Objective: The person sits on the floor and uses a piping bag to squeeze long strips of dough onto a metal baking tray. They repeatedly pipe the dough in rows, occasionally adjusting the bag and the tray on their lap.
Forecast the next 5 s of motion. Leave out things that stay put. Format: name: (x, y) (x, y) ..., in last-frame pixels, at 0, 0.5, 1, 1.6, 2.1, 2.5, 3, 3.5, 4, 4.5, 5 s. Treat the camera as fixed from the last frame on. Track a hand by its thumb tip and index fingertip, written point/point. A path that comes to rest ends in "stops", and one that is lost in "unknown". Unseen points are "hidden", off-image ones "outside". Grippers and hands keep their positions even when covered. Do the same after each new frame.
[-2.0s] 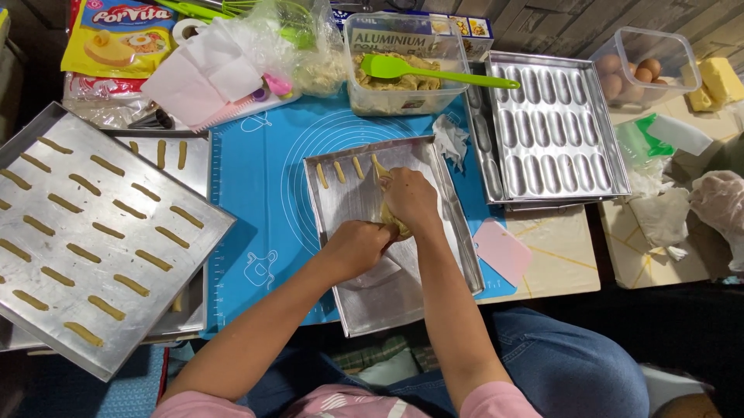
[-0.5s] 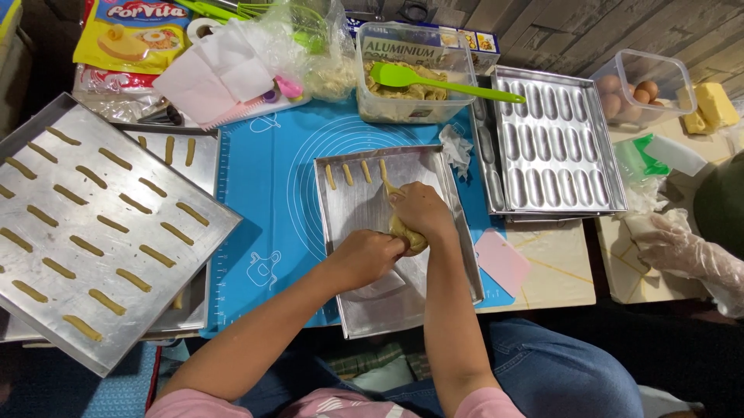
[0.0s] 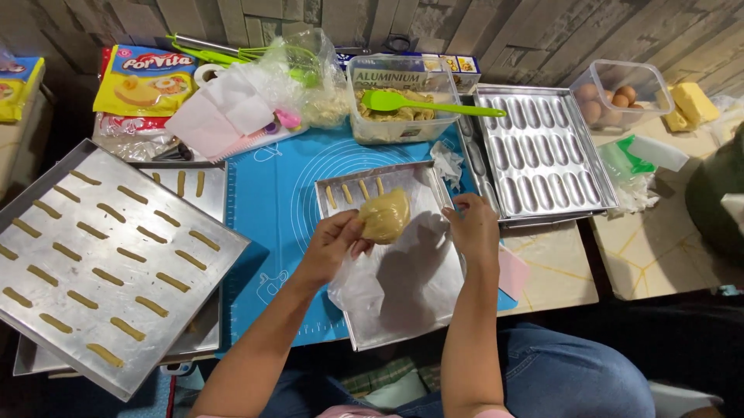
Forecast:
clear piping bag of dough: (381, 219) (355, 202) (401, 228) (412, 226) (411, 238) (388, 257) (387, 261) (380, 256) (372, 247) (377, 251) (368, 256)
square metal baking tray: (396, 252) (372, 269) stops
pink plastic dough scraper: (511, 273) (511, 273) (511, 273) (511, 273) (511, 273) (492, 261) (504, 256) (364, 295) (362, 280) (367, 294) (365, 290)
left hand: (362, 220)/(368, 238) (333, 205)/(347, 223) (392, 240)/(389, 261) (387, 245)/(389, 260) (388, 263)/(384, 278) (373, 289)/(373, 277) (358, 289)/(363, 266) (359, 308)/(348, 312) (348, 308)/(354, 307) (350, 326)/(355, 310) (361, 325)/(362, 330)
right hand: (446, 211)/(456, 203) (440, 232)/(437, 219) (395, 220)/(387, 186) (418, 203)/(413, 183) (403, 227)/(411, 204) (489, 254)/(493, 231) (504, 269)/(524, 251) (378, 310)/(379, 292) (380, 286)/(379, 279) (387, 302)/(383, 292) (386, 294)/(373, 286)

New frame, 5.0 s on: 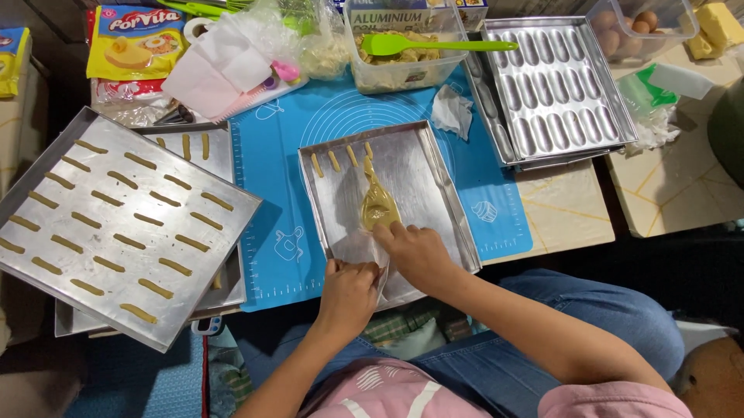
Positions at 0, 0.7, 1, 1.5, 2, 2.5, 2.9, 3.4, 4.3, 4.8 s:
clear piping bag of dough: (378, 207) (380, 208) (380, 206) (375, 199) (376, 203) (371, 206) (369, 208) (374, 207) (397, 219) (392, 229)
pink plastic dough scraper: (378, 238) (378, 240) (376, 236) (385, 222) (371, 247) (367, 248) (369, 237) (434, 213) (460, 216) (402, 204)
left hand: (376, 274)/(378, 278) (360, 272)/(369, 265) (366, 271)/(370, 264) (373, 275)/(372, 272) (374, 277)/(378, 283) (379, 280)/(377, 294) (374, 288)/(369, 298) (377, 248)/(360, 194) (379, 272)/(374, 225) (373, 288)/(376, 254)
right hand: (399, 242)/(385, 235) (402, 248)/(387, 236) (403, 248)/(398, 248) (403, 224)/(401, 217) (385, 253)/(384, 258) (385, 250)/(384, 256) (407, 245)/(392, 242) (444, 222)/(441, 220) (465, 225)/(466, 220) (406, 222)/(396, 194)

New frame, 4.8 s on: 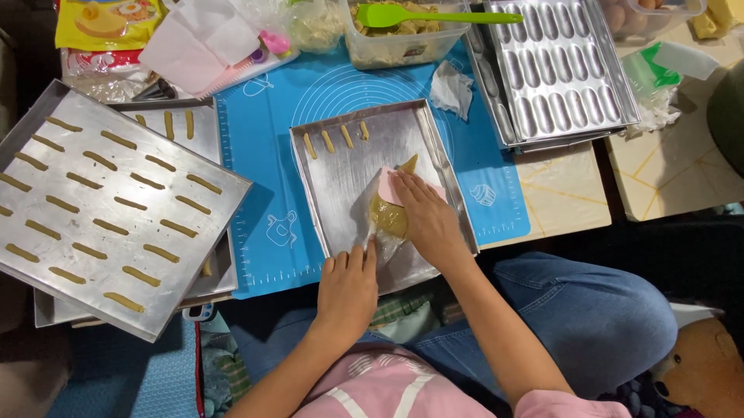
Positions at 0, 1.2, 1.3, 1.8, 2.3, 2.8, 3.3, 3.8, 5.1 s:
clear piping bag of dough: (389, 214) (367, 215) (367, 220) (362, 215) (363, 218) (360, 211) (361, 209) (351, 200) (356, 221)
pink plastic dough scraper: (401, 188) (370, 253) (362, 259) (348, 253) (350, 265) (348, 250) (364, 258) (363, 224) (490, 186)
left hand: (370, 274)/(372, 239) (357, 305)/(369, 272) (357, 297)/(369, 270) (354, 295)/(361, 308) (347, 302)/(357, 304) (351, 295)/(358, 304) (347, 294)/(355, 298) (359, 302)/(349, 277) (350, 287)/(326, 253)
right hand: (404, 207)/(393, 177) (402, 256)/(380, 254) (378, 264)/(367, 260) (367, 252)/(362, 251) (367, 268)/(369, 274) (368, 248)/(365, 252) (389, 261)/(385, 269) (384, 241)/(362, 226) (492, 185)/(492, 155)

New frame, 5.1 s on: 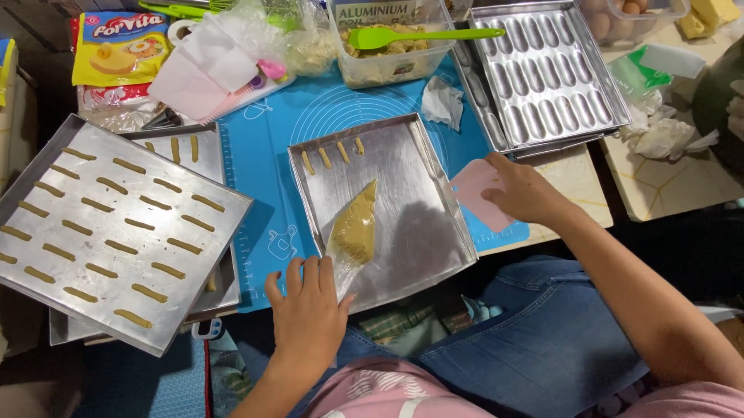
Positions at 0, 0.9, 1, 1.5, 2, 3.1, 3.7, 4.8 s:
clear piping bag of dough: (353, 232) (362, 223) (361, 220) (372, 201) (387, 215) (405, 194) (417, 168) (382, 202)
pink plastic dough scraper: (484, 193) (499, 199) stops
left hand: (350, 297)/(325, 265) (341, 261)/(353, 256) (352, 255)/(356, 242) (356, 236)/(352, 242) (380, 247)/(377, 266) (400, 237)/(403, 259) (423, 222)/(405, 240) (389, 233)/(377, 243)
right hand: (485, 192)/(483, 162) (376, 211)/(371, 246) (380, 188)/(347, 224) (385, 180)/(369, 185) (411, 212)/(385, 180) (390, 203)/(396, 161) (396, 172)/(409, 155) (369, 164)/(373, 173)

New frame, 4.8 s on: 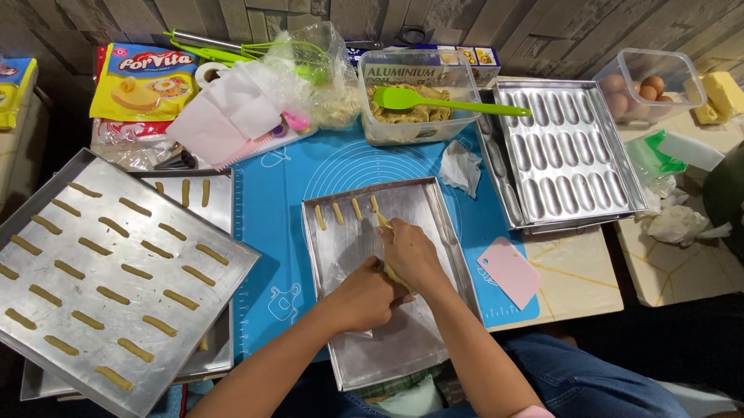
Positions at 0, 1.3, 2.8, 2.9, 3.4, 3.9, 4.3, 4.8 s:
clear piping bag of dough: (393, 269) (392, 268) (311, 187) stops
left hand: (398, 304)/(384, 312) (399, 303)/(384, 307) (307, 206)/(325, 230) (306, 206)/(325, 230) (310, 209)/(328, 233) stops
right hand: (385, 230)/(387, 237) (383, 226)/(385, 241) (399, 204)/(373, 208) (396, 203)/(374, 202) (377, 207)/(383, 200) (386, 203)/(390, 206) (375, 217)/(382, 216) (390, 242)/(388, 207)

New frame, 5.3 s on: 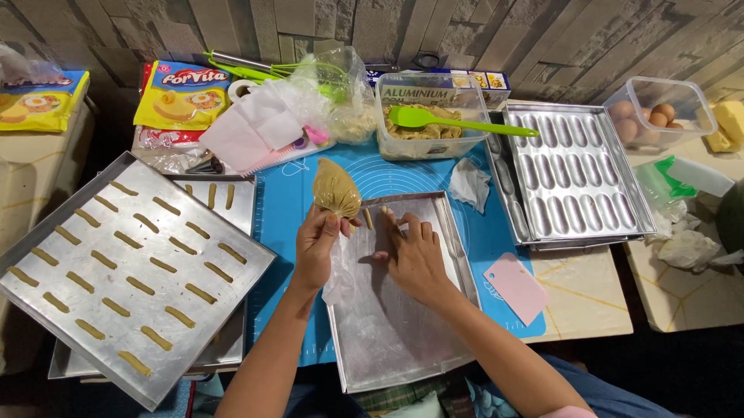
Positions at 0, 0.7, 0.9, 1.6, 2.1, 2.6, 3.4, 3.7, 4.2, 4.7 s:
right hand: (375, 253)/(388, 216) (374, 253)/(391, 216) (373, 253)/(387, 217) (373, 262)/(390, 231) (367, 259)/(387, 218) (369, 254)/(379, 217) (371, 254)/(388, 215) (373, 247)/(388, 207) (396, 226)/(400, 219) (403, 213)/(393, 203)

